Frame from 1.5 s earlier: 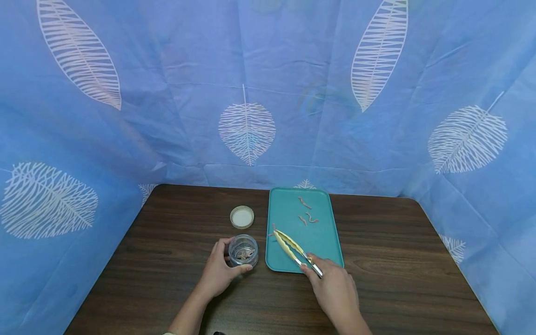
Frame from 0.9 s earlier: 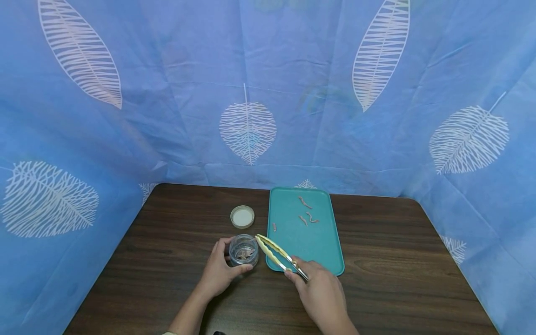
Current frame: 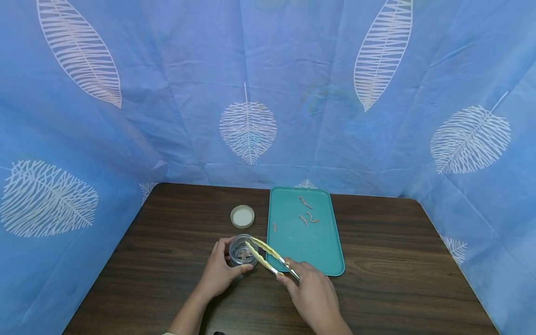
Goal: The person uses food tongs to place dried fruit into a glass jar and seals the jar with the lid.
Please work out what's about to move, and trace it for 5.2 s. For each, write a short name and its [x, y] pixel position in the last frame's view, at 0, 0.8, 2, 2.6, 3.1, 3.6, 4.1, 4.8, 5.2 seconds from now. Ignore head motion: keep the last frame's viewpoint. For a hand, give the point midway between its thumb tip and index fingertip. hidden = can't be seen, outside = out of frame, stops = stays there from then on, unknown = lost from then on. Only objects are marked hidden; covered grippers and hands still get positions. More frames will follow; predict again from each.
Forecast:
yellow-tipped metal food tongs: [273, 260] [276, 256] [308, 245] [325, 245] [330, 239] stops
right hand: [286, 269] [293, 266] [327, 253] [340, 249] [346, 245] [349, 241] [348, 242] stops

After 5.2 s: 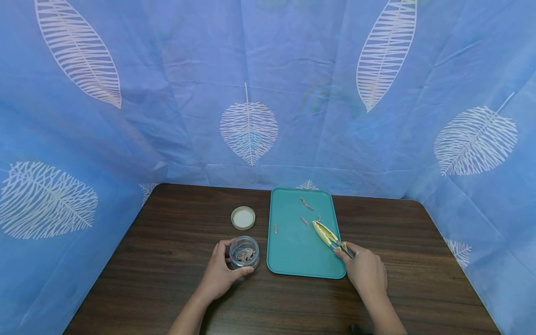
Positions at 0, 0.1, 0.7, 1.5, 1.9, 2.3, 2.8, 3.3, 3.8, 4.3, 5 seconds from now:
yellow-tipped metal food tongs: [333, 241] [333, 241] [333, 240] [321, 241] [306, 247] [293, 256] [279, 266] [270, 271] [269, 271] [271, 265] [288, 252]
pink dried fruit strip: [317, 220] [317, 220] [317, 219] [303, 216] [286, 221] [271, 231] [255, 239] [246, 247] [244, 250] hidden hidden
right hand: [348, 248] [348, 248] [347, 248] [335, 248] [320, 255] [307, 264] [293, 274] [285, 281] [285, 281] [288, 275] [305, 259]

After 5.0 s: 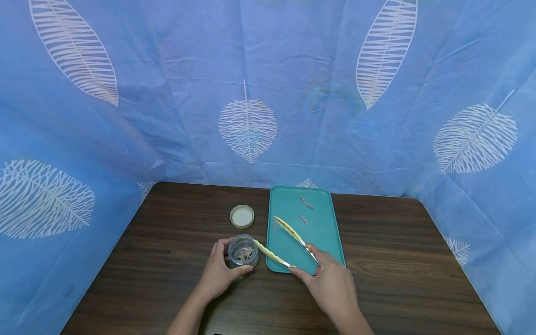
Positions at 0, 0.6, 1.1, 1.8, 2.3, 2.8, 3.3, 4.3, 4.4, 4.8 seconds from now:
yellow-tipped metal food tongs: [287, 250] [307, 240] [319, 238] [321, 241] [323, 239] [322, 236] [322, 235] [323, 236] [321, 236] [313, 241]
pink dried fruit strip: [304, 220] [304, 220] [304, 220] [304, 220] [304, 220] [302, 218] [301, 218] [301, 216] [299, 215] [289, 219]
right hand: [305, 257] [323, 248] [334, 247] [336, 249] [337, 246] [338, 243] [339, 244] [339, 246] [338, 246] [330, 252]

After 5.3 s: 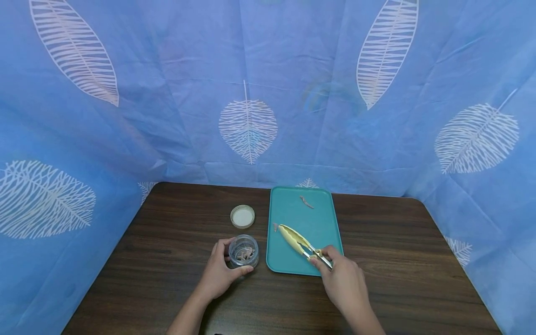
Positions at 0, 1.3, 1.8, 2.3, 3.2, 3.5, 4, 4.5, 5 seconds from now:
yellow-tipped metal food tongs: [304, 247] [274, 265] [276, 260] [282, 256] [305, 237] [321, 225] [326, 223] [327, 222] [328, 218]
pink dried fruit strip: [277, 225] [242, 247] hidden hidden hidden hidden hidden hidden hidden
right hand: [320, 259] [290, 277] [293, 272] [299, 268] [321, 244] [337, 234] [342, 230] [343, 228] [342, 224]

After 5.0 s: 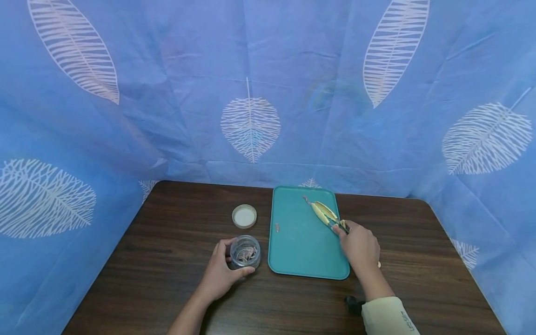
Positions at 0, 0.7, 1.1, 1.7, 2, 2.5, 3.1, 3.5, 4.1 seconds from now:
yellow-tipped metal food tongs: [331, 219] [330, 220] [334, 221] [340, 226] [335, 231] [324, 239] [307, 247] [292, 259] [282, 268]
pink dried fruit strip: [309, 202] [310, 201] [311, 201] [317, 203] [311, 207] [298, 212] [277, 219] [258, 232] [249, 247]
right hand: [346, 225] [347, 226] [349, 227] [357, 233] [353, 239] [343, 246] [323, 255] [309, 267] [299, 277]

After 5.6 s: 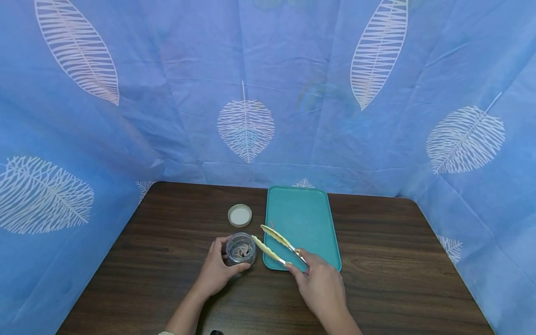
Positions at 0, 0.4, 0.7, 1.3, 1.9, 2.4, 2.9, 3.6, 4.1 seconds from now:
yellow-tipped metal food tongs: [282, 251] [292, 241] [294, 239] [293, 237] [290, 235] [290, 237] [301, 236] [302, 240] [298, 241]
right hand: [298, 259] [307, 249] [310, 246] [309, 243] [305, 239] [306, 241] [316, 240] [318, 244] [315, 248]

